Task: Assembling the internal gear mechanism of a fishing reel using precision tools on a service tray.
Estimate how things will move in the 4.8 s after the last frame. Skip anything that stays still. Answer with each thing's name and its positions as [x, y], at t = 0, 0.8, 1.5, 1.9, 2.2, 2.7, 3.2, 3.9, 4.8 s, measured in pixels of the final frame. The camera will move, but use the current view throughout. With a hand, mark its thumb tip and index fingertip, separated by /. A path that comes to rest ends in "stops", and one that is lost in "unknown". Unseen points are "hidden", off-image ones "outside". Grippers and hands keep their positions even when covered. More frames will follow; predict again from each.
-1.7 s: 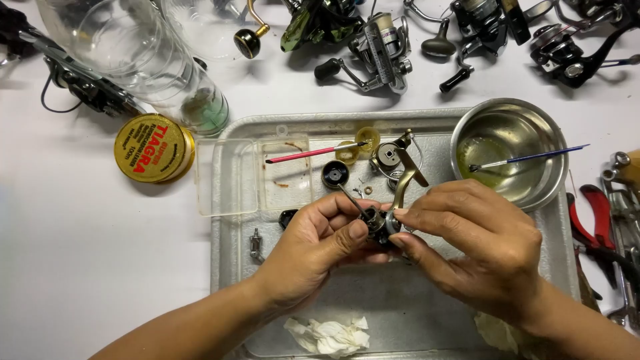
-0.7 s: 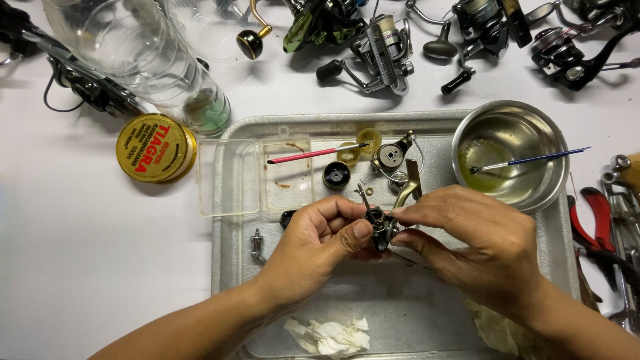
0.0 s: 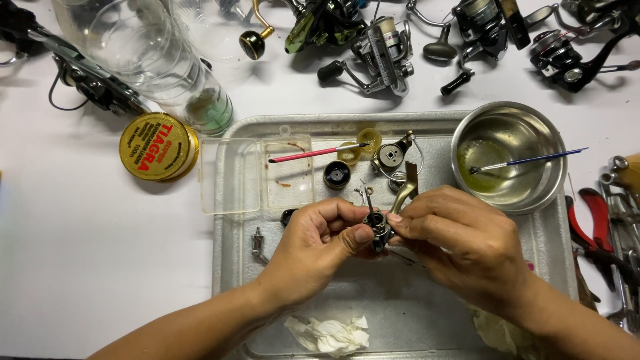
open bronze fishing reel body with gear and shaft: [380, 229] [378, 223] [377, 227] [373, 228] [373, 230] [370, 242] [378, 226] [382, 241] [390, 252]
left hand: [371, 233]/[374, 223] [366, 223]/[368, 217] [369, 230]/[367, 223] [362, 213]/[367, 220] [358, 207]/[371, 221] [363, 209]/[366, 231] [380, 244]/[381, 202] [392, 270]/[383, 225] [392, 280]/[397, 237]
right hand: [388, 237]/[399, 229] [380, 235]/[389, 217] [385, 229]/[395, 232] [384, 233]/[385, 213] [387, 230]/[394, 224] [385, 251]/[381, 231] [390, 233]/[388, 216] [405, 249]/[387, 226] [415, 258]/[403, 241]

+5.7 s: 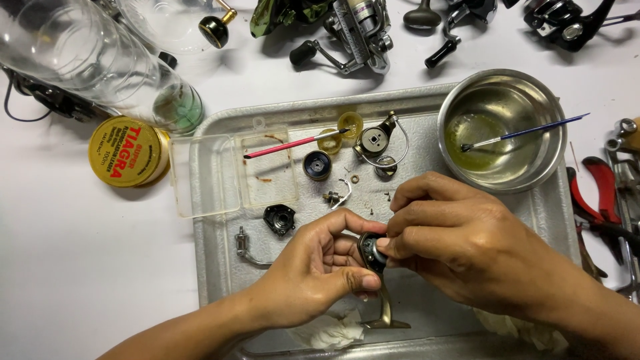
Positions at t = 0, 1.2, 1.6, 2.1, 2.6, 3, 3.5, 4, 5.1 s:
open bronze fishing reel body with gear and shaft: [373, 253] [373, 248] [375, 240] [369, 228] [365, 226] [364, 232] [366, 232] [348, 218] [355, 222]
left hand: [380, 282]/[385, 235] [378, 276]/[389, 226] [377, 262]/[391, 217] [363, 249]/[382, 197] [357, 241]/[361, 210] [360, 246]/[368, 219] [362, 247]/[367, 224] [349, 232]/[348, 211] [356, 242]/[352, 217]
right hand: [379, 257]/[395, 254] [393, 252]/[382, 245] [386, 250]/[396, 242] [382, 236]/[392, 214] [379, 236]/[371, 208] [377, 238]/[376, 217] [378, 238]/[377, 221] [390, 241]/[380, 192] [391, 227]/[430, 225]

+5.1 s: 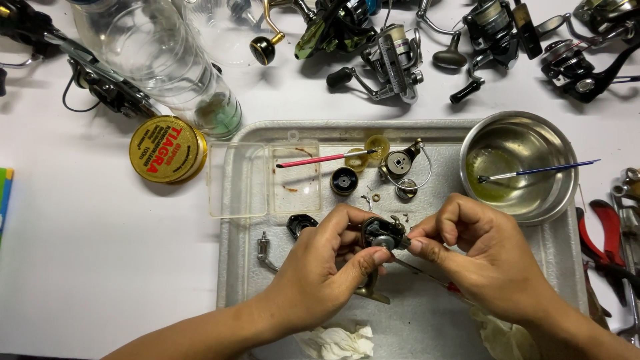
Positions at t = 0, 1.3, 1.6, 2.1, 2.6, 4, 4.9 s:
open bronze fishing reel body with gear and shaft: [381, 237] [379, 240] [375, 236] [375, 237] [376, 239] [379, 244] [402, 244]
left hand: [385, 255]/[380, 232] [385, 253]/[380, 235] [377, 247]/[373, 233] [379, 246]/[376, 231] [378, 246]/[378, 235] [376, 232]/[376, 235] [398, 282]/[390, 248]
right hand: [413, 246]/[452, 247] [408, 252]/[430, 245] [406, 248]/[412, 241] [410, 249]/[416, 237] [410, 246]/[415, 239] [391, 249]/[387, 235] [399, 254]/[414, 236]

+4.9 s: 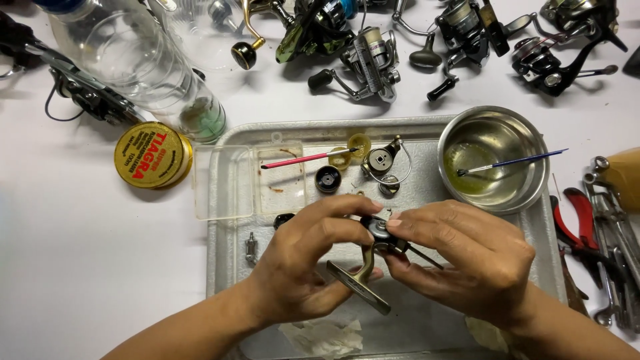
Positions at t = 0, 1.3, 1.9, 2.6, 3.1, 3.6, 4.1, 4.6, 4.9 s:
open bronze fishing reel body with gear and shaft: [381, 234] [388, 285] [391, 250] [397, 252] [388, 271] [388, 278] [388, 275] stops
left hand: [379, 271]/[369, 238] [371, 303]/[374, 297] [376, 255]/[373, 243] [390, 239]/[379, 232] [381, 255]/[371, 246] [381, 261]/[366, 254] [378, 262]/[366, 247] [377, 260]/[365, 250] [379, 256]/[363, 248]
right hand: [379, 244]/[392, 226] [399, 293]/[399, 270] [393, 265]/[392, 232] [405, 270]/[396, 229] [393, 289]/[389, 254] [391, 293]/[387, 266] [392, 297]/[392, 265] [392, 294]/[390, 265] [392, 291]/[389, 261]

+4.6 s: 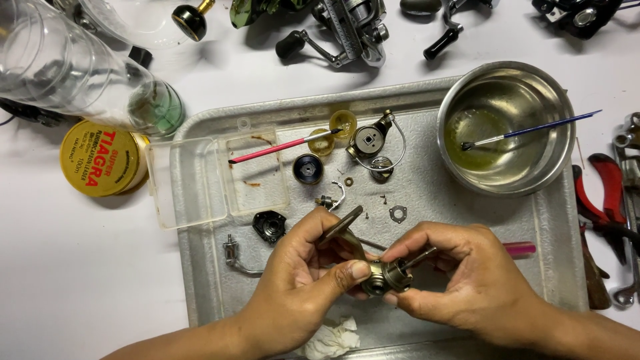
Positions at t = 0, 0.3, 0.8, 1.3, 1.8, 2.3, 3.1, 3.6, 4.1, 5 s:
open bronze fishing reel body with gear and shaft: [380, 278] [379, 275] [378, 242] [377, 250] [382, 253] [379, 256] [382, 259] [384, 257] [385, 270] [384, 278]
left hand: [366, 268]/[353, 254] [368, 263]/[350, 253] [369, 253]/[360, 225] [372, 266]/[364, 231] [367, 268]/[368, 248] [373, 272]/[365, 253] [376, 279]/[366, 260] [372, 267]/[382, 217] [381, 300]/[369, 257] [382, 311]/[362, 264]
right hand: [387, 299]/[384, 264] [386, 296]/[382, 260] [390, 265]/[391, 245] [388, 279]/[388, 256] [377, 270]/[391, 247] [386, 271]/[388, 247] [392, 271]/[394, 256] [407, 277]/[397, 258] [407, 278]/[394, 256] [418, 246]/[404, 223]

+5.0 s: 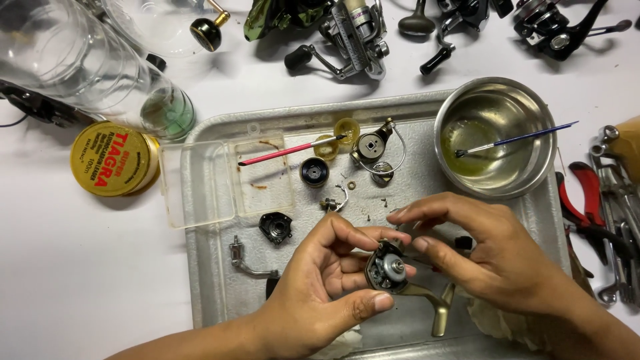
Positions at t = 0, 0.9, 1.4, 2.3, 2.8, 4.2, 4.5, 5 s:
open bronze fishing reel body with gear and shaft: [388, 270] [393, 275] [392, 273] [391, 270] [391, 268] [402, 282] [404, 291] [404, 298]
left hand: [387, 300]/[367, 257] [393, 304]/[367, 267] [394, 302]/[365, 262] [388, 298]/[371, 261] [390, 298]/[370, 261] [397, 314]/[378, 276] [404, 331]/[386, 296] [389, 305]/[391, 298]
right hand: [417, 243]/[404, 222] [419, 243]/[426, 245] [416, 261]/[430, 242] [420, 247]/[467, 238] [421, 242]/[467, 235] [433, 254]/[484, 250] [434, 260]/[476, 262] [431, 267]/[459, 266]

